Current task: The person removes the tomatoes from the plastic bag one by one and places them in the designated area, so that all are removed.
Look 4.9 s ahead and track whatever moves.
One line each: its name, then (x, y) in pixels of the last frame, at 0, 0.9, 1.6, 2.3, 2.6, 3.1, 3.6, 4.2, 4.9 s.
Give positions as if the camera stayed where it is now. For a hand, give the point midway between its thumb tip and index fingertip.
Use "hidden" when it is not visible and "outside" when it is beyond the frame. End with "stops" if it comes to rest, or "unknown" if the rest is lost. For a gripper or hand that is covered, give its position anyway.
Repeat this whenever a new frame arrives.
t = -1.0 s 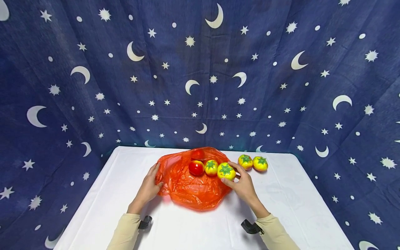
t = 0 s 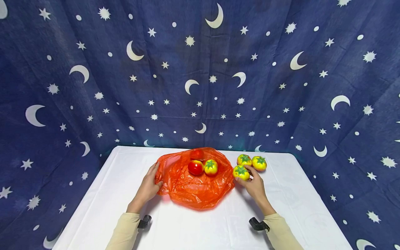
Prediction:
right hand: (242, 173) (246, 174) (248, 170) (237, 169) (228, 170) (219, 169) (214, 167) (211, 163) (210, 165)

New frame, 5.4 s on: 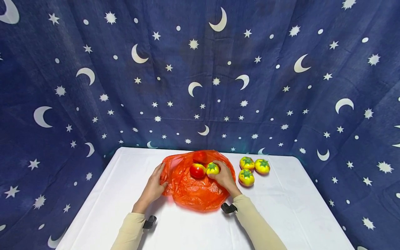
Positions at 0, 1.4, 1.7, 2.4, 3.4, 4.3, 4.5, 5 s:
yellow-red tomato with green stem: (213, 169) (219, 168) (223, 168) (239, 168) (258, 173) (265, 180) stops
right hand: (212, 169) (218, 168) (223, 167) (239, 167) (260, 171) (268, 178) stops

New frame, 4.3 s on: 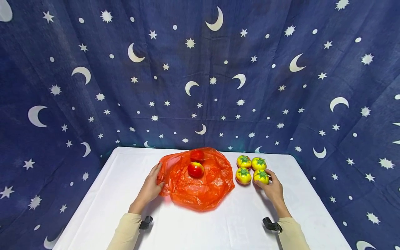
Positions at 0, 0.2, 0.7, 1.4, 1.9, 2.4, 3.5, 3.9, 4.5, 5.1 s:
right hand: (264, 176) (263, 177) (262, 177) (263, 173) (255, 167) (239, 167) (211, 168) (208, 170) (204, 167) (199, 164)

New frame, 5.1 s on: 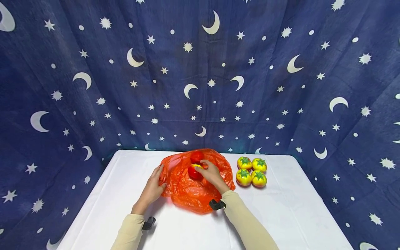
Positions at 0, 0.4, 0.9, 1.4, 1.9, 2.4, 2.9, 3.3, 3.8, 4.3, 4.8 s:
yellow-red tomato with green stem: (196, 172) (195, 172) (194, 174) (193, 174) (193, 174) (196, 173) (203, 173) (212, 175) (224, 176) (233, 180) (239, 185)
right hand: (199, 166) (198, 167) (195, 170) (193, 175) (193, 175) (196, 173) (204, 173) (213, 175) (225, 178) (235, 181) (242, 186)

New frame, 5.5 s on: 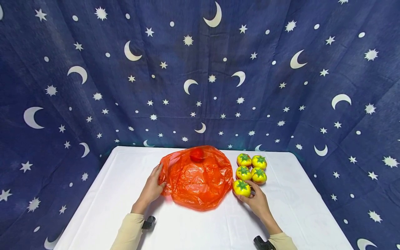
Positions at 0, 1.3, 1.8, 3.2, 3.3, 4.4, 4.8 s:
right hand: (244, 190) (246, 177) (226, 177) (192, 165) (193, 164) (197, 162) (198, 157)

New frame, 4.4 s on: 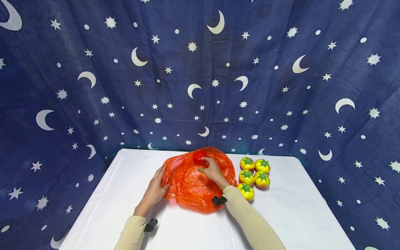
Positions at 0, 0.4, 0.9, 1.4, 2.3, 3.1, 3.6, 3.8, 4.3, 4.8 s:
red tomato: (200, 158) (200, 158) (200, 157) (200, 155) (199, 155) (197, 162) (195, 164) (196, 165) (199, 167) (202, 170)
right hand: (200, 165) (202, 160) (202, 158) (203, 155) (201, 155) (200, 160) (200, 161) (200, 162) (200, 166) (204, 168)

